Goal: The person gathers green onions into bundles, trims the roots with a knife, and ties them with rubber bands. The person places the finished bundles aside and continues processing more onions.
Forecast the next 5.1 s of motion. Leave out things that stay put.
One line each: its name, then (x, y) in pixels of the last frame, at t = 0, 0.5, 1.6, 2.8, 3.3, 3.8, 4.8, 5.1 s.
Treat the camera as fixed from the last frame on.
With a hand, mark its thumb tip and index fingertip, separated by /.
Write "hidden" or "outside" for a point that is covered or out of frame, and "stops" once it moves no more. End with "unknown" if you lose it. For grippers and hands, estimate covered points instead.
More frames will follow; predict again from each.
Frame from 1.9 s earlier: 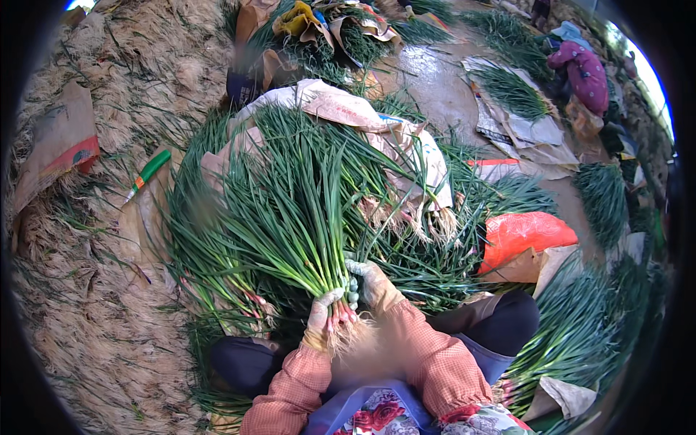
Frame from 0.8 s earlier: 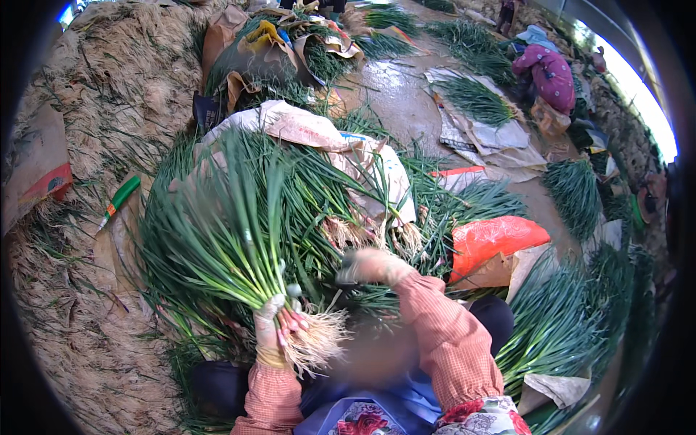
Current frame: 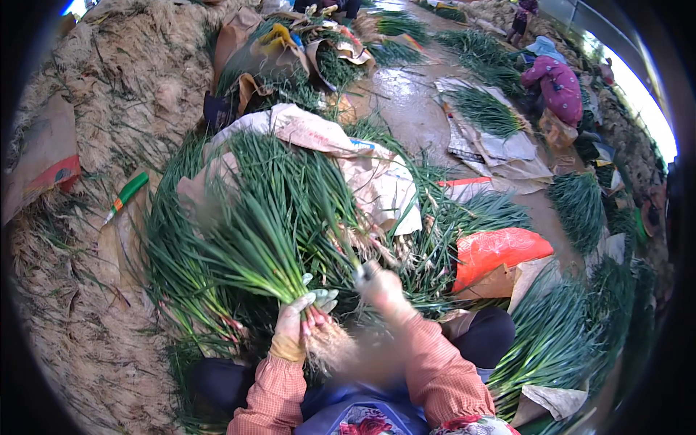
large bunch of green onions: (272, 261) (272, 271) (252, 261) (265, 266) (262, 260) (274, 265) (266, 279) (267, 275)
left hand: (309, 293)/(312, 278) (312, 309)/(319, 310) (286, 297)/(294, 280) (309, 302)/(318, 300) (290, 294)/(304, 284) (316, 307)/(323, 303) (292, 319)/(304, 313) (294, 321)/(311, 312)
right hand: (359, 273)/(365, 273) (310, 287)/(321, 279) (357, 250)/(365, 250) (347, 214)/(346, 213) (365, 254)/(371, 253) (330, 292)/(349, 267) (398, 242)/(379, 244) (328, 284)/(330, 286)

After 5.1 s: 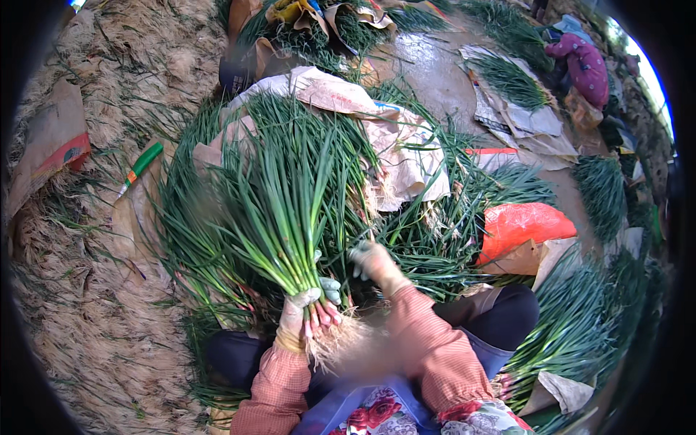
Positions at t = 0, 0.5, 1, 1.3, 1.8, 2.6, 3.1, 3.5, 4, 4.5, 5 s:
large bunch of green onions: (285, 241) (265, 248) (286, 242) (288, 239) (285, 235) (288, 237) (288, 239) (286, 239) (259, 243) (269, 230) (290, 232)
left hand: (313, 291)/(331, 281) (301, 293)/(316, 284) (325, 284)/(337, 286) (323, 278)/(334, 279) (311, 277)/(330, 281) (315, 278)/(335, 284) (314, 280)/(329, 283) (314, 281)/(335, 290) (295, 290)/(307, 277) (299, 262)/(317, 253) (319, 275)/(339, 275)
right hand: (348, 250)/(351, 253) (350, 230)/(352, 236) (353, 237)/(346, 255) (338, 250)/(345, 255) (347, 241)/(341, 260) (342, 257)/(335, 264) (396, 233)/(387, 233) (333, 273)/(333, 276) (377, 182)/(387, 173) (380, 235)/(388, 233) (339, 245)/(337, 245)

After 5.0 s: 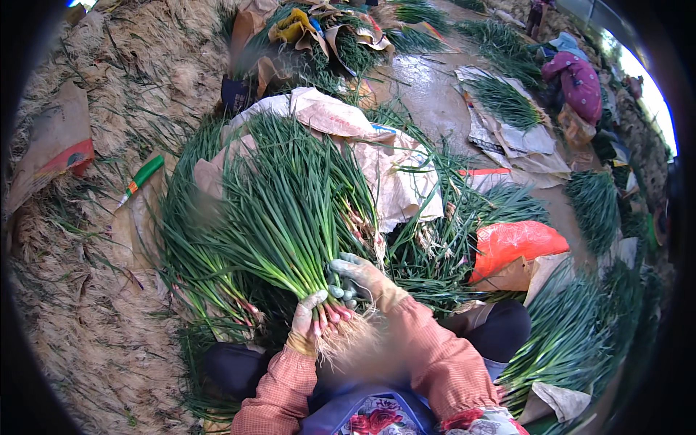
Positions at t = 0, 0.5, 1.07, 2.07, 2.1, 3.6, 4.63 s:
large bunch of green onions: (291, 250) (291, 262) (294, 250) (293, 254) (292, 254) (242, 253) (278, 231)
left hand: (318, 292)/(338, 293) (332, 305)/(344, 307) (326, 299)/(340, 294) (332, 287)/(349, 299) (329, 287)/(348, 301) (256, 291)/(274, 281) (325, 271)/(337, 266)
right hand: (339, 264)/(336, 264) (366, 231)/(359, 227) (379, 198)/(384, 197) (356, 270)/(350, 265) (353, 269)/(347, 264) (331, 243)/(333, 248) (346, 217)/(362, 211)

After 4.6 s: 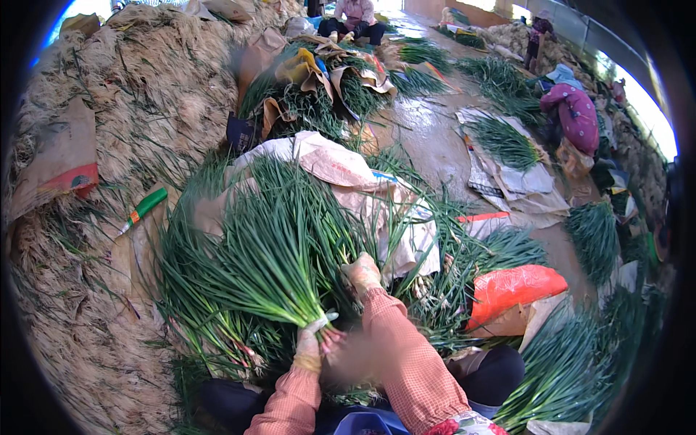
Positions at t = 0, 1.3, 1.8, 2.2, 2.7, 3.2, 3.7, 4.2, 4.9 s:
large bunch of green onions: (277, 277) (283, 306) (279, 315) (284, 315) (287, 308) (282, 310) (278, 304) (298, 301) (294, 303)
left hand: (323, 318)/(335, 313) (324, 340)/(344, 342) (307, 352)/(330, 354) (321, 351)/(338, 354) (329, 343)/(339, 353) (322, 346)/(342, 345) (311, 340)/(329, 335) (331, 334)/(351, 343) (328, 342)/(339, 346)
right hand: (345, 266)/(361, 260) (366, 356)/(361, 336) (338, 320)/(328, 329) (335, 335)/(341, 323) (336, 323)/(339, 314) (361, 277)/(372, 275) (422, 259)/(442, 240) (344, 321)/(347, 320) (337, 316)/(337, 313)

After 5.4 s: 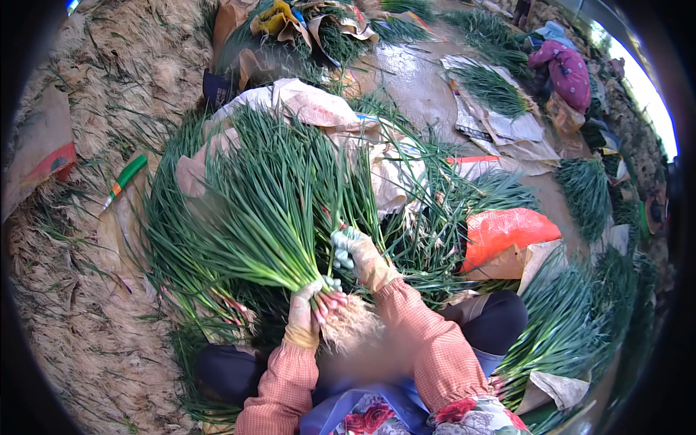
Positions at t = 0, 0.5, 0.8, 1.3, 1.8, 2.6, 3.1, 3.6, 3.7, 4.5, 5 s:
large bunch of green onions: (274, 245) (281, 246) (279, 255) (253, 247) (269, 259) (279, 262) (281, 257) (288, 254) (290, 255) (286, 260) (286, 254)
left hand: (317, 279)/(332, 285) (320, 284)/(333, 287) (316, 292)/(335, 285) (275, 286)/(299, 280) (297, 301)/(323, 291) (309, 302)/(331, 304) (315, 302)/(336, 290) (321, 297)/(341, 296) (323, 292)/(346, 292) (322, 301)/(341, 292) (324, 287)/(346, 290)
right hand: (331, 239)/(332, 240) (349, 212)/(345, 220) (367, 223)/(375, 216) (403, 224)/(397, 220) (367, 275)/(364, 272) (328, 278)/(329, 282) (362, 205)/(378, 186) (336, 268)/(336, 267) (342, 262)/(340, 261) (389, 173)/(382, 172) (362, 226)/(364, 218)

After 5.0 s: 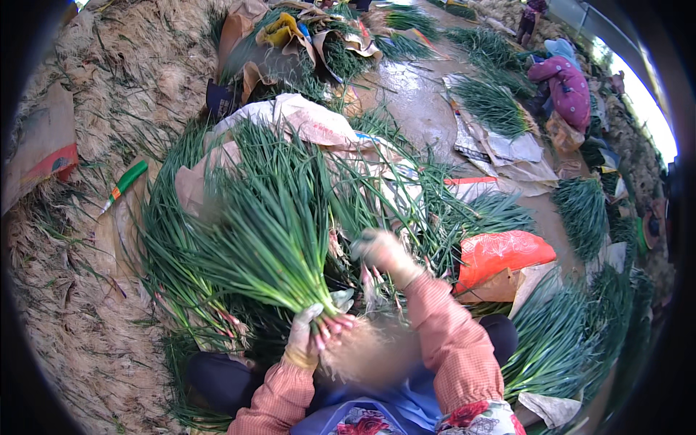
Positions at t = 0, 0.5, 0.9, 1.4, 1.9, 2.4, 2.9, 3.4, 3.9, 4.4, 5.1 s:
large bunch of green onions: (283, 270) (285, 267) (286, 268) (283, 270) (287, 267) (283, 276) (283, 274) (191, 277) (245, 265) (266, 261) (286, 269)
handful of green onions: hidden hidden hidden hidden hidden hidden hidden (309, 195) (373, 183) (362, 227) (362, 227)
left hand: (318, 304)/(341, 308) (319, 302)/(338, 301) (323, 305)/(342, 308) (306, 312)/(331, 302) (308, 310)/(332, 308) (301, 321)/(326, 319) (299, 316)/(325, 305) (199, 342)/(217, 313) (261, 299)/(287, 282) (290, 298)/(315, 292) (317, 305)/(342, 298)
right hand: (360, 246)/(362, 237) (345, 271)/(337, 269) (355, 243)/(337, 241) (354, 238)/(361, 236) (332, 277)/(327, 282) (361, 245)/(351, 250) (421, 283)/(426, 272) (316, 238)/(335, 223) (402, 219)/(402, 209) (406, 247)/(403, 236) (380, 270)/(375, 266)

